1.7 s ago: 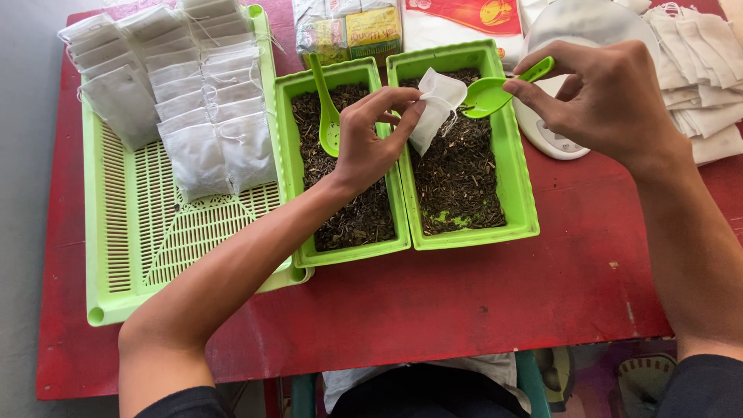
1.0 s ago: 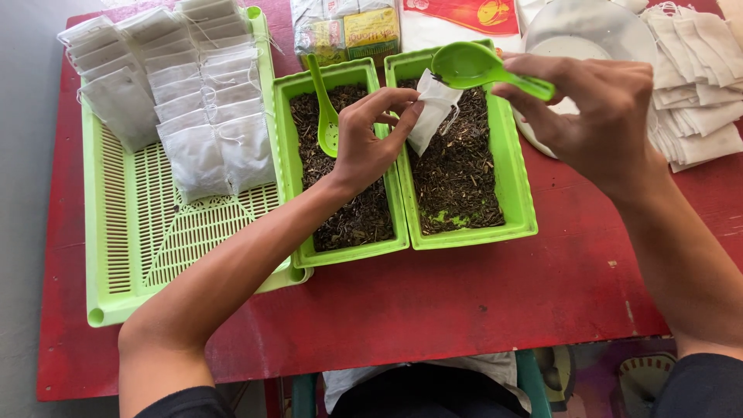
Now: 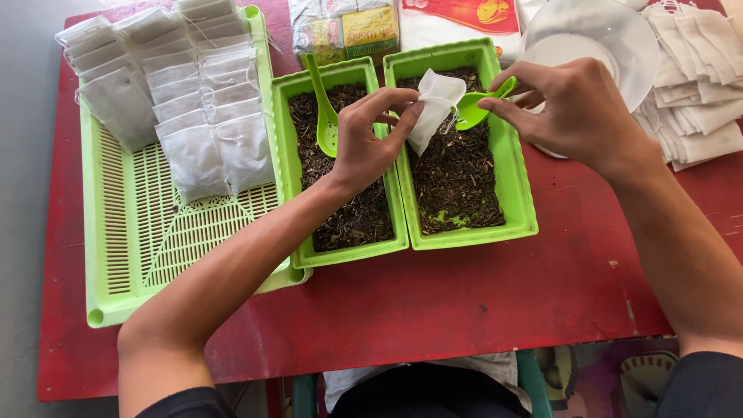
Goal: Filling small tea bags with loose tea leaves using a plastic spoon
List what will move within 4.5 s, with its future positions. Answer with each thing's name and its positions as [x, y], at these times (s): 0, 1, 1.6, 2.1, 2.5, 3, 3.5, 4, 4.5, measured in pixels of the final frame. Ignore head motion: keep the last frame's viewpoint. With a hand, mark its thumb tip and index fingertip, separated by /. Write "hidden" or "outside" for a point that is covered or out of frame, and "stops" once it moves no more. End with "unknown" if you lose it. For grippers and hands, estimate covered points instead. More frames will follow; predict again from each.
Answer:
green plastic spoon: [481, 104] [489, 69] [472, 157] [482, 112] [493, 64] [484, 65] [485, 61] [482, 68] [479, 59]
white drawstring tea bag: [433, 108] [430, 110] [415, 98] [406, 98] [409, 98] [412, 103] [417, 101] stops
left hand: [420, 109]/[422, 102] [418, 108]/[420, 100] [398, 92]/[395, 86] [382, 89]/[384, 83] [386, 89]/[388, 86] [391, 94]/[390, 89] [399, 94]/[393, 89] stops
right hand: [483, 111]/[494, 93] [497, 87]/[511, 79] [467, 138]/[475, 140] [479, 94]/[488, 101] [501, 78]/[502, 60] [504, 86]/[495, 78] [493, 71]/[497, 53] [490, 72]/[503, 59] [486, 73]/[495, 60]

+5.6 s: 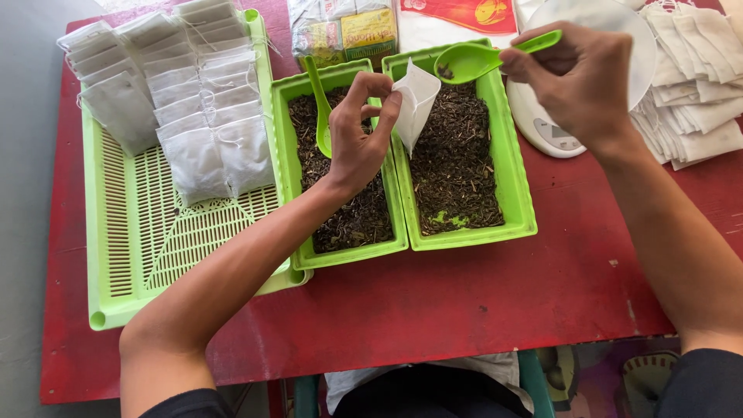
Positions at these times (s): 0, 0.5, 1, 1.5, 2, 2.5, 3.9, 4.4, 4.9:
green plastic spoon: [488, 58] [487, 60] [489, 96] [470, 142] stops
white drawstring tea bag: [416, 103] [421, 105] [409, 88] [421, 118] [458, 64] [468, 82] [442, 74] [460, 86] [444, 72]
left hand: [398, 96]/[394, 92] [407, 97]/[402, 90] [383, 82]/[386, 74] [405, 94]/[412, 81] [440, 130]/[446, 102] [441, 130]/[441, 110] [435, 125]/[440, 105] [442, 128]/[438, 108] [434, 116]/[436, 98]
right hand: [500, 58]/[511, 41] [498, 82]/[514, 63] [494, 82]/[498, 45] [444, 135]/[436, 94] [465, 90]/[487, 91] [449, 121]/[445, 108] [449, 129]/[452, 108] [449, 114]/[452, 109] [447, 124]/[445, 105]

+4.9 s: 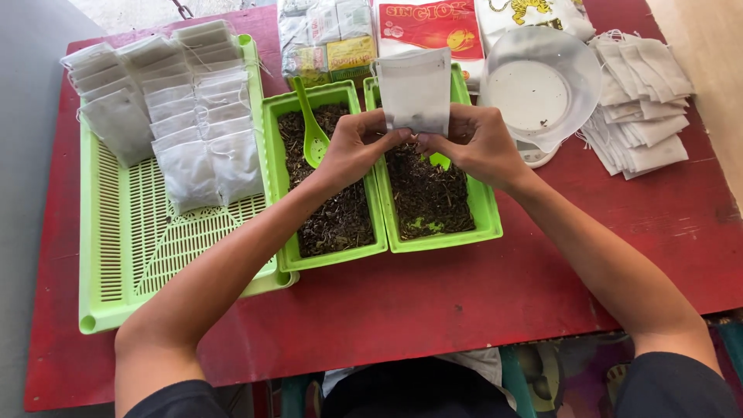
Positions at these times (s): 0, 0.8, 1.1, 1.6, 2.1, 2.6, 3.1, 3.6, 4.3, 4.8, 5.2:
white drawstring tea bag: [416, 93] [419, 102] [425, 91] [439, 95] [433, 78] [425, 105] [436, 120] [428, 94] [430, 112] [425, 104] [424, 114]
left hand: [408, 130]/[410, 115] [414, 135]/[416, 124] [413, 139]/[417, 126] [421, 125]/[425, 110] [417, 123]/[418, 111] [411, 126]/[412, 117] [412, 126]/[418, 114] [403, 114]/[407, 108] [413, 126]/[413, 114] [411, 121]/[407, 123] [415, 131]/[404, 120]
right hand: [419, 137]/[417, 121] [425, 121]/[421, 119] [430, 119]/[422, 115] [428, 121]/[426, 112] [429, 119]/[427, 105] [424, 131]/[424, 119] [427, 131]/[422, 119] [426, 125]/[424, 120] [429, 118]/[424, 111] [425, 131]/[420, 117] [423, 135]/[441, 135]

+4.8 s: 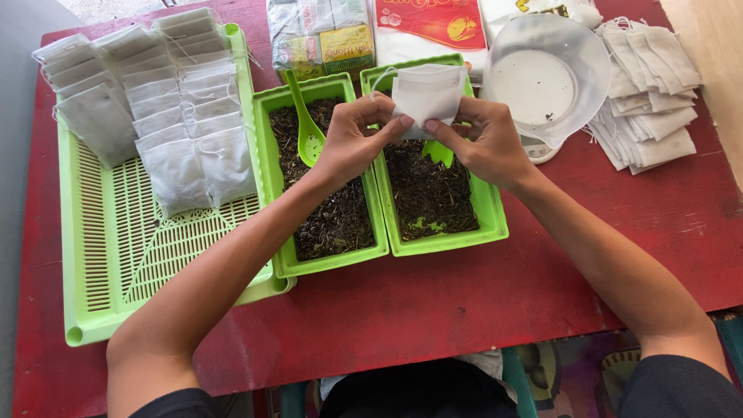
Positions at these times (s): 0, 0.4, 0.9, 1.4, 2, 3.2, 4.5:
green plastic spoon: [438, 149] [438, 149] [438, 149] [438, 149] [438, 149] [464, 127] [439, 112]
white drawstring tea bag: [427, 99] [426, 110] [424, 118] [418, 114] [411, 106] [412, 110] [407, 77]
left hand: [412, 117]/[408, 120] [417, 128]/[405, 116] [410, 119]/[414, 111] [404, 115]/[410, 102] [395, 102]/[405, 94] [391, 108]/[399, 96] [388, 101]/[394, 84]
right hand: [427, 127]/[422, 113] [425, 131]/[444, 131] [416, 152]/[430, 111] [419, 142]/[425, 90] [439, 106]/[449, 95] [474, 114]/[463, 115] [441, 126]/[450, 111]

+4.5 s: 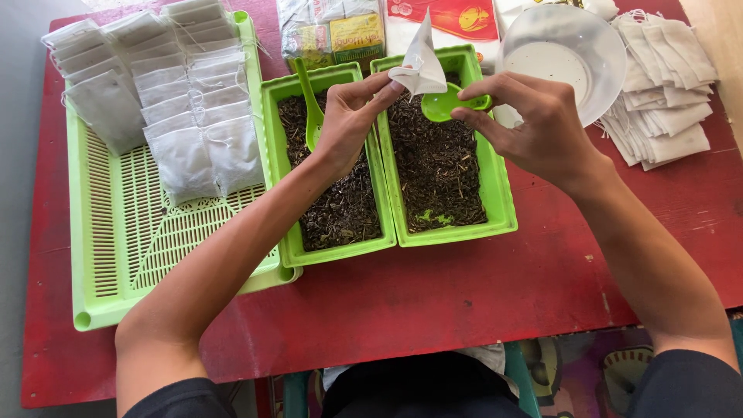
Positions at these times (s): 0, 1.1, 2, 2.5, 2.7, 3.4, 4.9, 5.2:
green plastic spoon: [453, 101] [440, 108] [511, 54] [529, 33] [515, 47] [464, 89] [503, 56] [514, 46]
white drawstring tea bag: [420, 65] [419, 68] [415, 81] [422, 99] [425, 98] [407, 81] [414, 93] [419, 98]
left hand: [400, 90]/[406, 72] [401, 90]/[406, 71] [387, 89]/[394, 75] [408, 98]/[412, 91] [409, 99]/[413, 91] [392, 81]/[400, 66] [401, 92]/[407, 80] [404, 93]/[412, 91]
right hand: [454, 116]/[464, 100] [447, 118]/[452, 102] [524, 47]/[533, 36] [553, 18]/[561, 16] [530, 51]/[545, 40] [470, 106]/[480, 84] [517, 52]/[527, 39] [528, 47]/[545, 33]

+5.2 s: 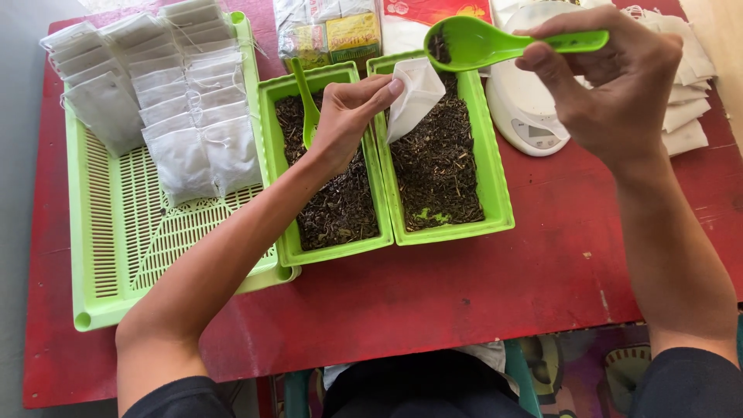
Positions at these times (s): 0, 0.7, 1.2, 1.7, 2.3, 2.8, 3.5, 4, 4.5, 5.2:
green plastic spoon: [505, 44] [494, 41] [473, 93] [452, 92] [475, 112] [467, 114] [483, 104] [525, 38] [498, 51] [515, 107]
white drawstring tea bag: [413, 98] [411, 97] [403, 91] [411, 84] [413, 89] [415, 91] [417, 93] [420, 97] [422, 112] [421, 101]
left hand: [399, 93]/[407, 90] [393, 86]/[397, 82] [383, 82]/[386, 61] [390, 85]/[395, 69] [396, 89]/[401, 78] [396, 91]/[400, 79] [399, 93]/[402, 78] [401, 97]/[404, 85] [406, 102]/[407, 90] [403, 96]/[406, 82]
right hand: [521, 45]/[538, 31] [504, 57]/[513, 42] [481, 99]/[489, 84] [478, 112]/[459, 100] [484, 97]/[482, 84] [474, 104]/[471, 90] [492, 83]/[490, 75] [562, 3]/[572, 15] [529, 41]/[538, 36] [538, 63]/[530, 42]

